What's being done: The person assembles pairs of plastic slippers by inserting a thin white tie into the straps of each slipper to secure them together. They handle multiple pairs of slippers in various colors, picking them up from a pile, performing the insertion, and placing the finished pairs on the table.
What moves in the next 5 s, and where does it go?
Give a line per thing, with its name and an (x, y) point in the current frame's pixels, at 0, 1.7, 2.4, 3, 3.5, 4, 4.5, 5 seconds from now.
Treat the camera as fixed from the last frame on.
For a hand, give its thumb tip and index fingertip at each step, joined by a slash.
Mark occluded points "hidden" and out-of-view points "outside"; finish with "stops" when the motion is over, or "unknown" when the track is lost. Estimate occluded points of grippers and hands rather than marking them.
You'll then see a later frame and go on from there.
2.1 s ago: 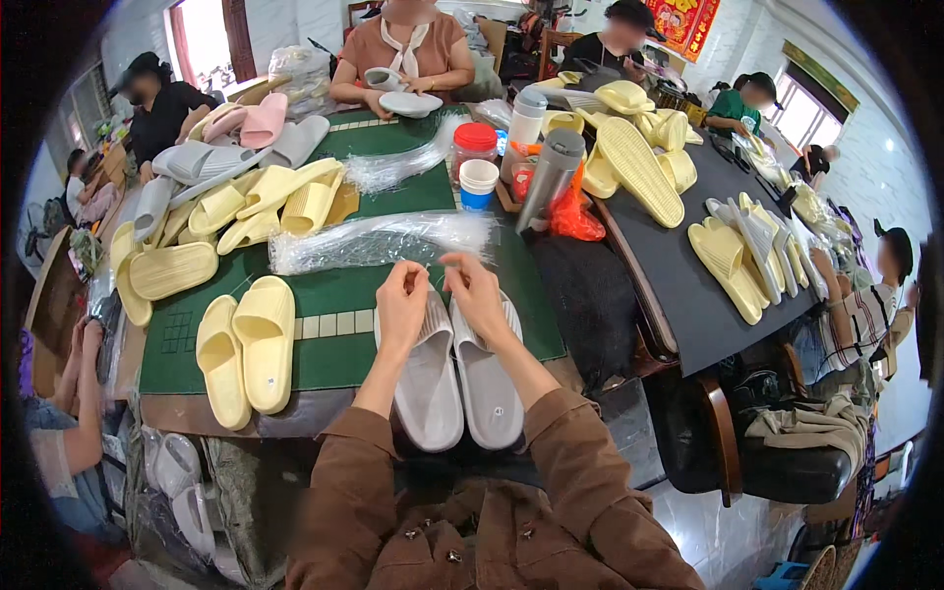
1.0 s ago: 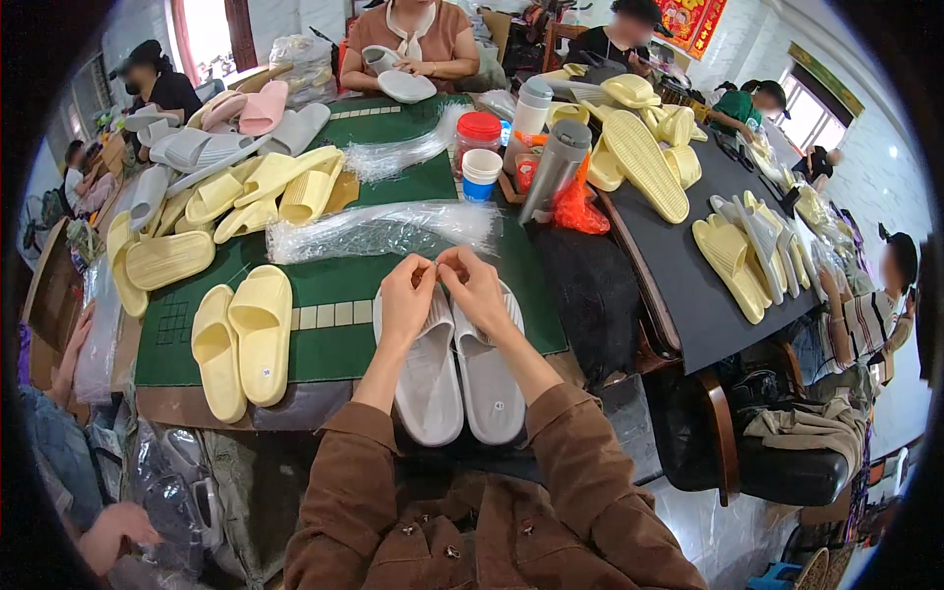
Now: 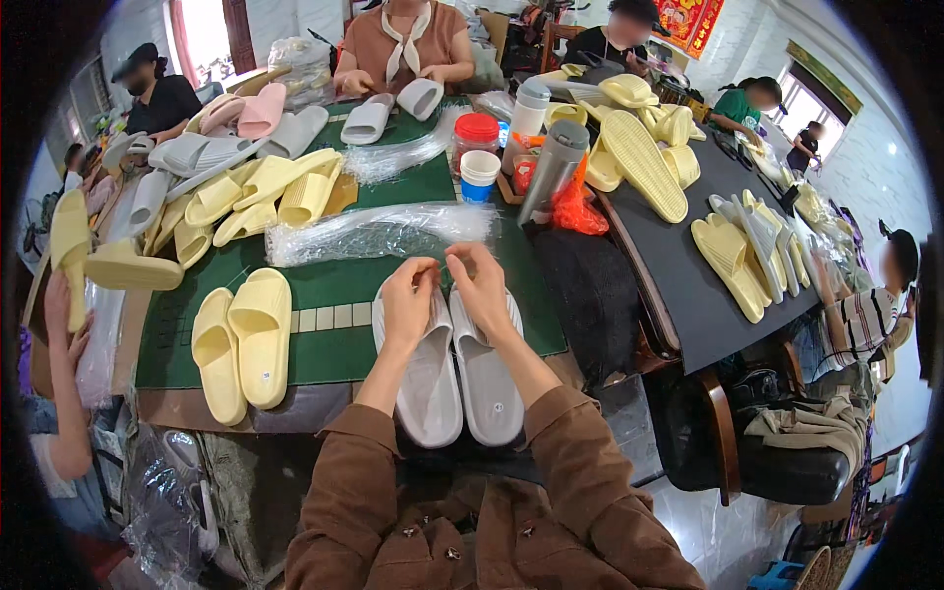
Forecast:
gray slipper: (426, 375) (426, 375) (426, 375) (414, 342) (273, 335) (189, 345) stops
gray slipper: (488, 372) (488, 372) (488, 372) (494, 354) (335, 341) (232, 339) stops
yellow slipper: (729, 267) (732, 264) (667, 314) (700, 299) (690, 302) (621, 337) (418, 364) (430, 368)
yellow slipper: (745, 258) (745, 258) (745, 258) (721, 267) (719, 279) (656, 300) (479, 337) (486, 343)
yellow slipper: (218, 355) (218, 355) (218, 355) (218, 355) (218, 355) (137, 379) stops
yellow slipper: (261, 338) (261, 338) (261, 338) (261, 338) (261, 338) (156, 347) stops
left hand: (429, 272)/(434, 263) (434, 278)/(440, 262) (425, 275)/(437, 258) (478, 384)/(468, 346) (306, 354)/(309, 328) (218, 348)/(214, 326) (369, 353)/(361, 318) (435, 323)/(421, 288)
right hand: (447, 260)/(448, 251) (735, 263)/(738, 265) (677, 338)/(687, 334) (719, 294)/(728, 279) (714, 290)/(716, 278) (655, 318)/(653, 310) (451, 339)/(465, 333) (531, 332)/(526, 307)

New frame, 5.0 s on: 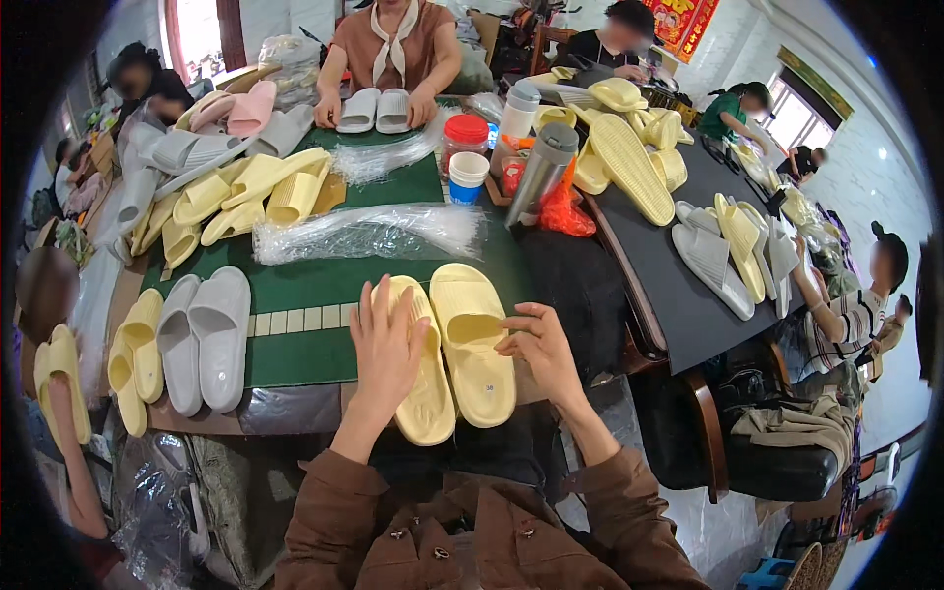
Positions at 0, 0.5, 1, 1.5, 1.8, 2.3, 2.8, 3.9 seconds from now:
thin white plastic tie: hidden hidden hidden hidden (468, 262) (474, 275) (423, 377) (446, 372)
left hand: (422, 324)/(409, 289) (452, 325)/(451, 295) (456, 324)/(456, 295) (456, 324)/(455, 294) (454, 325)/(453, 295) (421, 307)/(420, 278) (370, 337)/(385, 328) (417, 376)/(416, 351)
right hand: (518, 333)/(513, 309) (521, 162)/(501, 131) (489, 252)/(483, 246) (461, 258)/(457, 252) (477, 264)/(474, 258) (484, 291)/(479, 281) (480, 428)/(471, 437) (483, 354)/(473, 342)

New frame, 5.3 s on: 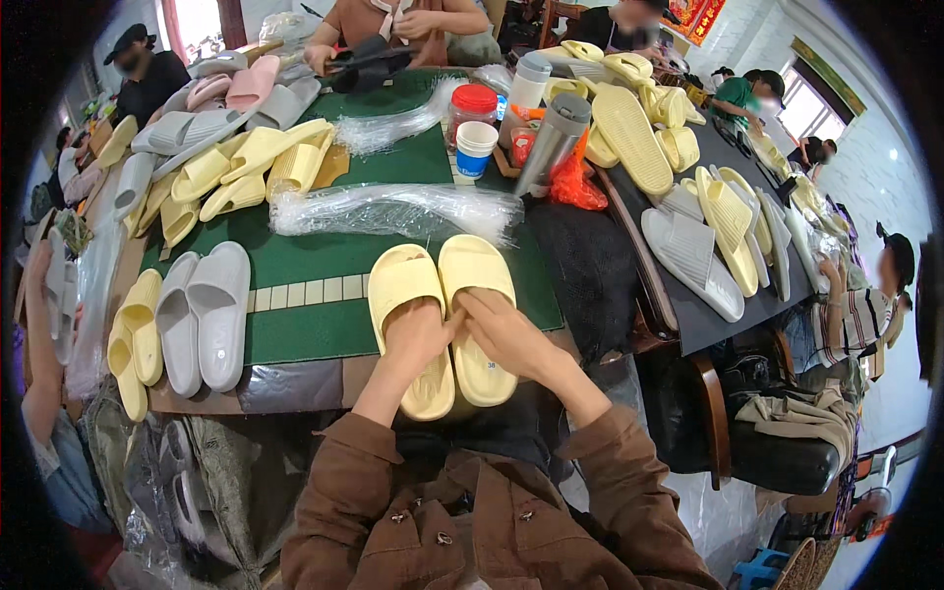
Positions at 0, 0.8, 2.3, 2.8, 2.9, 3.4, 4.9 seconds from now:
yellow slipper: (411, 327) (415, 334) (420, 346) stops
yellow slipper: (478, 314) (484, 335) stops
thin white plastic tie: (448, 313) (447, 258) (443, 241) (437, 236) (441, 240) (413, 241) (442, 248)
left hand: (459, 316)/(429, 302) (468, 321)/(438, 317) (441, 245)/(437, 242) (428, 235)/(427, 230) (434, 240)/(435, 236) (382, 228)/(391, 230) (437, 251)/(434, 251)
right hand: (474, 319)/(463, 306) (458, 243)/(458, 244) (459, 228)/(446, 243) (451, 243)/(438, 233) (447, 246)/(439, 236) (444, 251)/(442, 248) (447, 246)/(444, 244)

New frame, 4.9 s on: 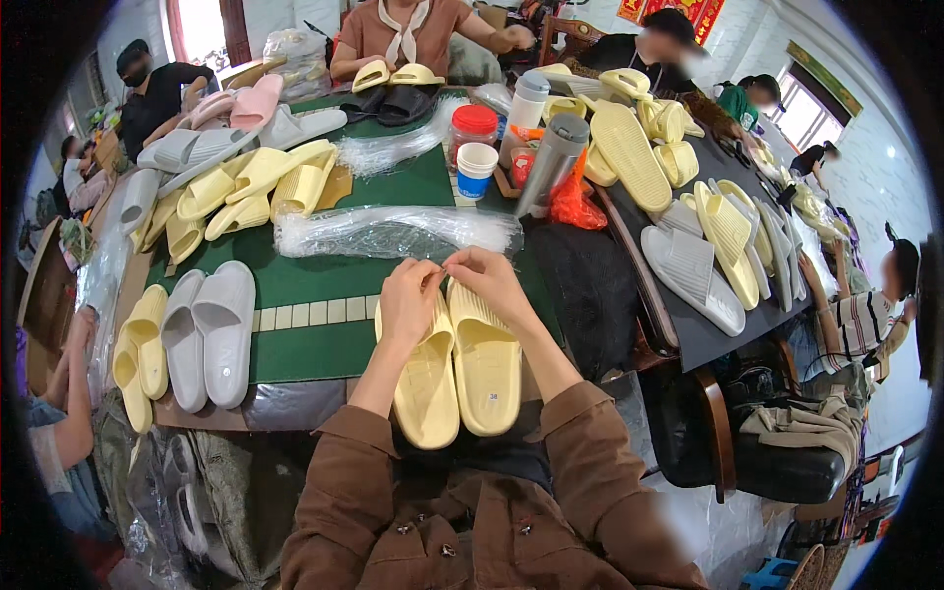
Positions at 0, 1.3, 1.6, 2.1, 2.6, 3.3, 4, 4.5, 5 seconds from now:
yellow slipper: (422, 370) (422, 370) (422, 370) (422, 370) (422, 370) (415, 351) (405, 350) (234, 332) (211, 337)
yellow slipper: (485, 357) (485, 357) (485, 357) (485, 357) (485, 357) (486, 352) (478, 351) (283, 324) (260, 322)
yellow slipper: (726, 242) (726, 242) (726, 242) (723, 230) (731, 223) (703, 262) (708, 269) (746, 261) (560, 331)
yellow slipper: (742, 226) (742, 226) (742, 226) (741, 219) (733, 202) (719, 228) (715, 226) (734, 215) (566, 240)
left hand: (439, 274)/(436, 273) (449, 281)/(447, 279) (442, 275)/(446, 273) (438, 275)/(441, 275) (434, 271)/(440, 269) (453, 374)/(457, 340) (461, 375)/(447, 333) (256, 341)/(257, 310) (253, 344)/(241, 312)
right hand: (449, 268)/(446, 266) (491, 236)/(488, 240) (534, 245)/(526, 235) (740, 261)/(746, 257) (748, 225)/(741, 232) (728, 290)/(726, 288) (731, 256)/(735, 244) (754, 253)/(748, 242) (627, 293)/(626, 281)

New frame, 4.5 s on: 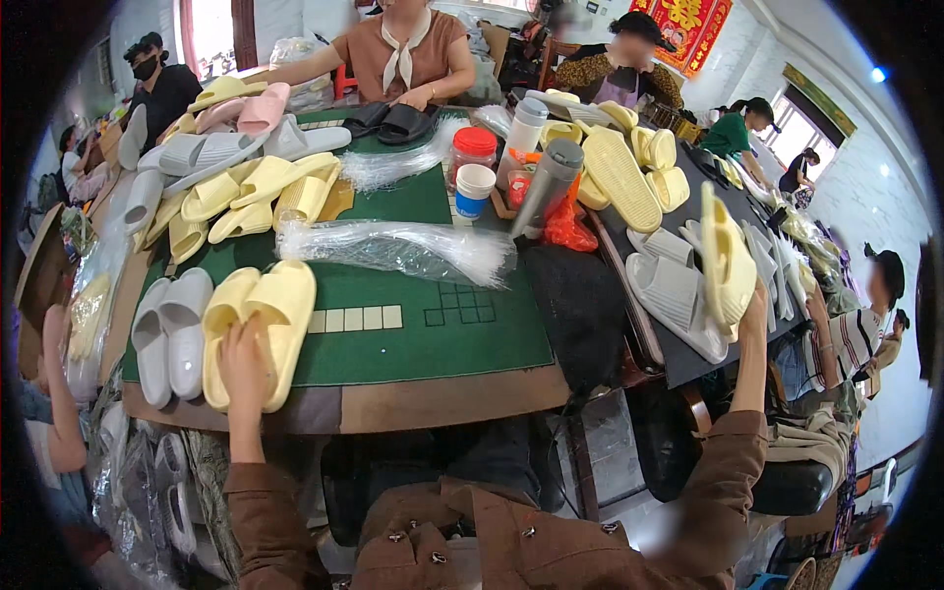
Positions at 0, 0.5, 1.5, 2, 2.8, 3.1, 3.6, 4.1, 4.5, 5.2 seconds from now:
yellow slipper: (229, 336) (207, 339) stops
yellow slipper: (277, 332) (256, 328) stops
yellow slipper: (730, 280) (548, 346) (387, 365) (386, 362) (384, 362) (392, 364) (396, 364) (392, 357) stops
yellow slipper: (718, 236) (555, 259) (447, 345) stops
thin white plastic tie: hidden hidden hidden hidden hidden (492, 274) (490, 270) (428, 364) (445, 428) (440, 426)
left hand: (250, 347)/(252, 317) (247, 350)/(237, 317) (362, 375)/(352, 325) (358, 363)/(353, 318) (363, 364)/(352, 319) (371, 366)/(362, 321) (378, 366)/(361, 326) (422, 356)/(432, 329) (433, 374)/(456, 361) (414, 432)/(434, 430)
right hand: (738, 272)/(733, 262) (613, 311)/(612, 300) (491, 356)/(492, 339) (547, 285)/(540, 258) (509, 281)/(505, 272) (498, 280)/(495, 274) (501, 282)/(496, 273) (452, 376)/(433, 371) (452, 492)/(433, 499) (469, 408)/(442, 397)

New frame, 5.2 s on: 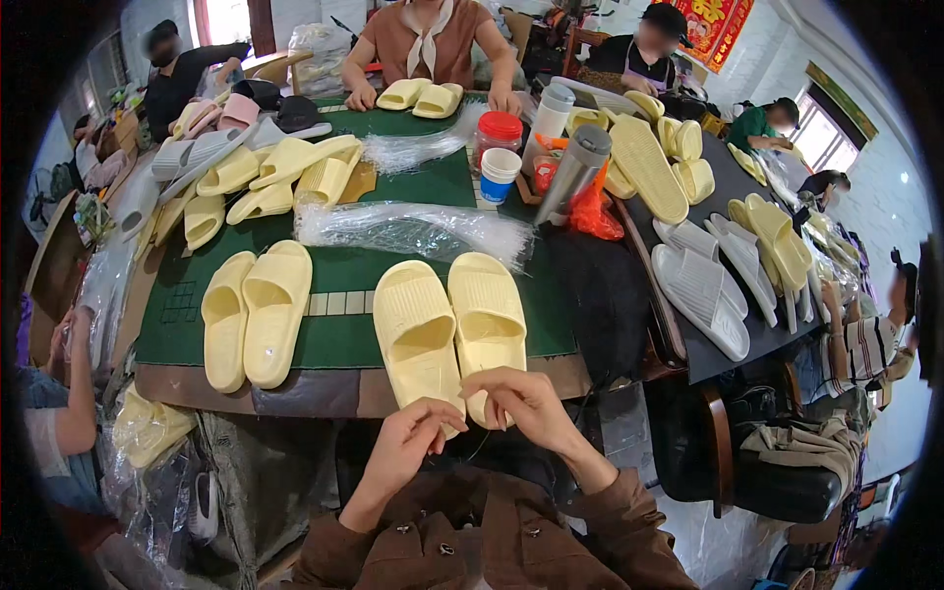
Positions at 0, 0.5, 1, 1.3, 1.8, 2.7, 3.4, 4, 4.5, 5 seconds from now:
thin white plastic tie: (462, 412) (452, 425) (453, 412) (455, 410) (458, 416) (462, 337) (466, 329) (471, 280) (444, 284) (443, 271)
left hand: (435, 417)/(455, 415) (438, 435)/(455, 431) (446, 423)/(461, 419) (441, 418)/(448, 410) (432, 415)/(443, 407) (482, 371)/(442, 317) (469, 331)/(444, 327) (468, 330)/(445, 328) (469, 329)/(445, 325) (483, 334)/(447, 323)
right hand: (493, 395)/(466, 382) (456, 406)/(441, 404) (456, 389)/(434, 388) (460, 395)/(432, 387) (460, 390)/(432, 379) (481, 330)/(479, 326) (477, 332)/(475, 327) (485, 270)/(481, 269) (443, 279)/(460, 275) (442, 258)/(446, 254)

